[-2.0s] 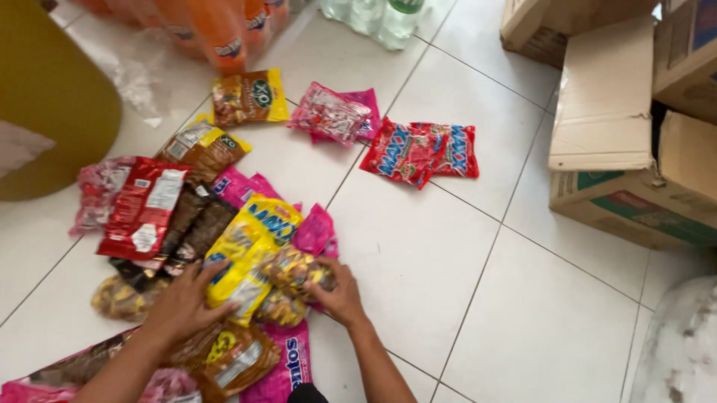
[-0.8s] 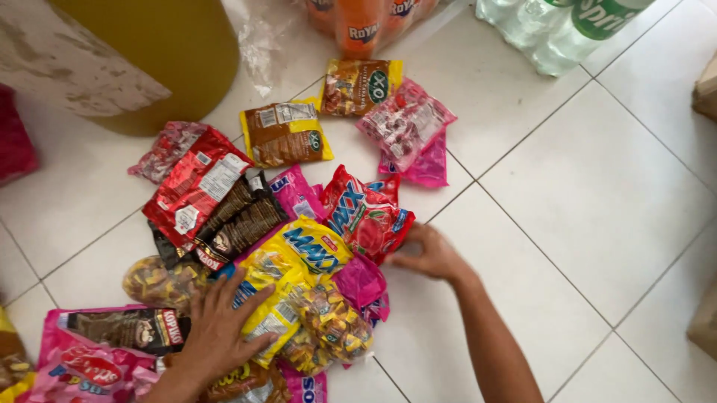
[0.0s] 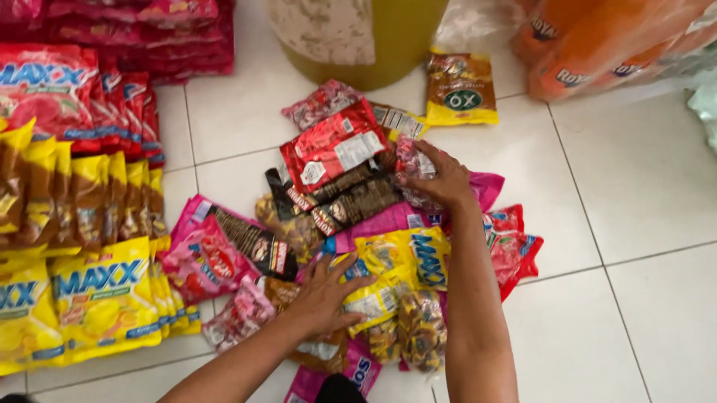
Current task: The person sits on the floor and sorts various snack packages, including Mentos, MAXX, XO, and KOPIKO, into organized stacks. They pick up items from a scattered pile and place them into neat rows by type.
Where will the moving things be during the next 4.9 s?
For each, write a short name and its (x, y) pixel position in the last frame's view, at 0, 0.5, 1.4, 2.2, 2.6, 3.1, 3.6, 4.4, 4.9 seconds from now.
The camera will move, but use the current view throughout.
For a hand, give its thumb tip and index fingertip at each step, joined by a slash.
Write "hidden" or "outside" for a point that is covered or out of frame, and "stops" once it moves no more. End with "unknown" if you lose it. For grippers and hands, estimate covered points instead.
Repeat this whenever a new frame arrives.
pair of black Kopiko bags: (355, 205) (349, 201) (312, 241) (195, 306) (55, 334) outside outside outside outside
left hand: (360, 324)/(372, 281) (319, 349)/(331, 316) (279, 309)/(272, 262) (154, 368)/(165, 327) outside outside outside outside outside
right hand: (404, 184)/(418, 142) (354, 229)/(342, 191) (337, 220)/(327, 215) (227, 304)/(208, 305) (124, 372)/(128, 302) unknown

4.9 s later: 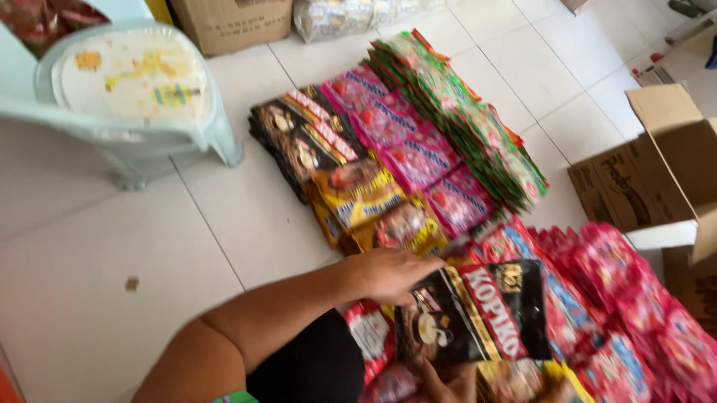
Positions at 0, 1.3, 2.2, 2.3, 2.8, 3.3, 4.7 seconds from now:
pair of black Kopiko bags: (473, 312) (327, 147) (359, 151) stops
left hand: (410, 316)/(443, 264) (303, 166)/(298, 136) (330, 194)/(338, 180) (359, 226)/(373, 212) outside outside outside
right hand: (415, 358)/(455, 320) (313, 191)/(339, 195) (394, 363)/(393, 348) outside outside outside outside

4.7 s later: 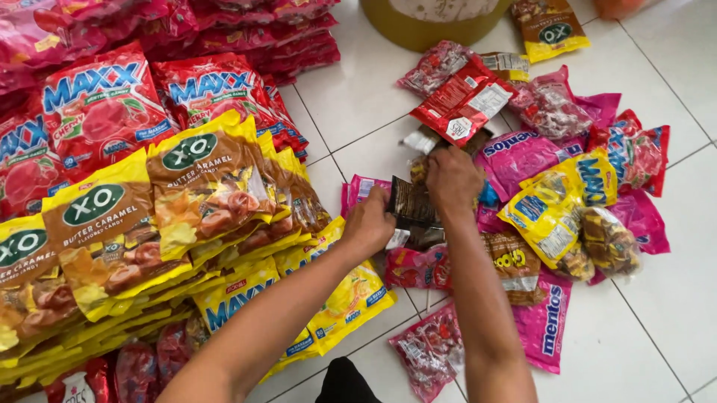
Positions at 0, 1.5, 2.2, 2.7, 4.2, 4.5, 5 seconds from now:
black Kopiko bag: (412, 208) outside outside outside outside outside outside
black Kopiko bag: (448, 143) (151, 339) (136, 333) stops
left hand: (384, 217)/(382, 199) (156, 399)/(159, 356) outside/(99, 392) outside outside outside outside
right hand: (434, 165)/(436, 165) outside/(149, 384) outside/(140, 388) outside outside outside outside

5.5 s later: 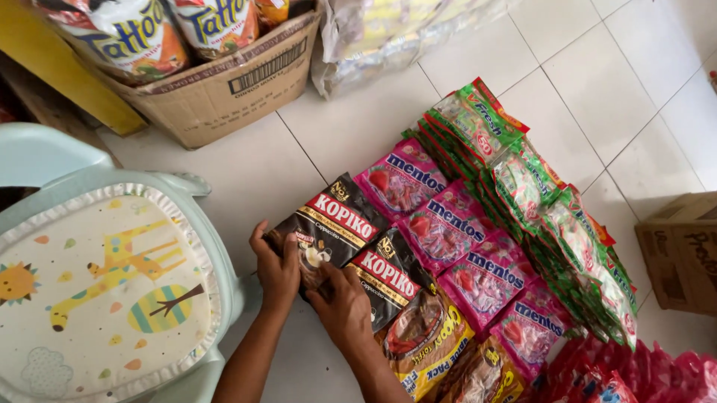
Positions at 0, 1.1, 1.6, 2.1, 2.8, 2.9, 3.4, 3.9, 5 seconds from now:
black Kopiko bag: outside outside outside outside outside outside (408, 370) (368, 291) (359, 265)
left hand: (292, 236)/(269, 222) (397, 342)/(397, 324) outside outside outside outside (365, 361)/(382, 333) (330, 288)/(335, 262) (346, 282)/(352, 270)
right hand: (311, 292)/(327, 262) outside outside outside outside outside outside/(398, 393) (348, 338)/(363, 318) (371, 389)/(382, 376)

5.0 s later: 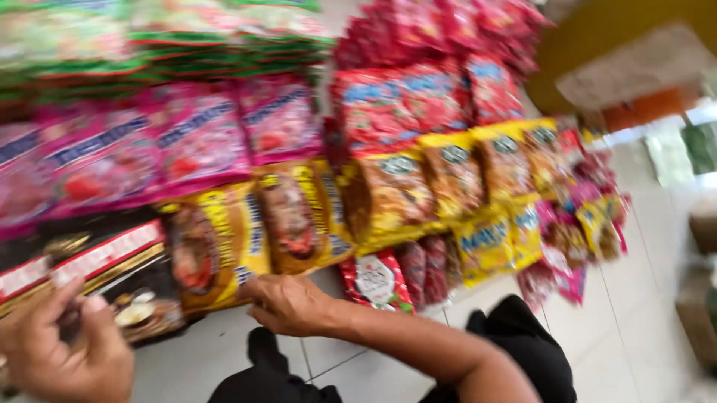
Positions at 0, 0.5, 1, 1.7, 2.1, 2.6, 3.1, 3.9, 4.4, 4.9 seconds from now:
pink Mentos bag: (537, 215) (537, 215) (537, 215) (537, 215) (537, 215) (537, 215) (537, 215) (535, 214) (595, 239) (615, 230)
clear bag of red-white candies: (543, 259) (543, 259) (543, 259) (538, 261) (526, 263) hidden hidden (535, 266) stops
left hand: (98, 312)/(82, 302) (368, 345)/(388, 332) (365, 328)/(361, 320) (433, 308)/(431, 297) (468, 318)/(467, 309) (435, 308)/(433, 310) (416, 303)/(412, 292) (547, 250)/(539, 242) (556, 238)/(556, 233) (588, 228)/(578, 226)
right hand: (253, 311)/(251, 293) (417, 334)/(405, 312) (558, 286)/(547, 262) (531, 287)/(538, 259) (510, 287)/(538, 276) (510, 260)/(520, 250) (512, 243)/(514, 238) (517, 235)/(519, 220) (582, 242)/(583, 238) (590, 252)/(575, 239)

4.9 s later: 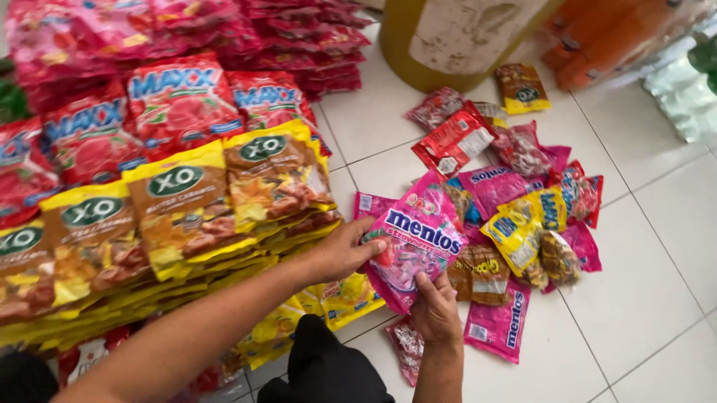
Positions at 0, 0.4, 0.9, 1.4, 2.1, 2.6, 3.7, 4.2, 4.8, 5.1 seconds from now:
pink Mentos bag: (412, 242) (306, 249) outside outside outside outside hidden hidden hidden hidden
left hand: (385, 244)/(388, 239) (256, 276)/(263, 230) outside outside outside outside (84, 278)/(140, 244) (397, 233)/(404, 211) (396, 230)/(403, 195) (409, 219)/(410, 192)
right hand: (426, 275)/(423, 252) (332, 315)/(336, 249) (97, 290)/(93, 213) outside outside (2, 231)/outside (397, 163)/(409, 144) (400, 243)/(417, 213) (430, 238)/(431, 220) (472, 231)/(476, 220)

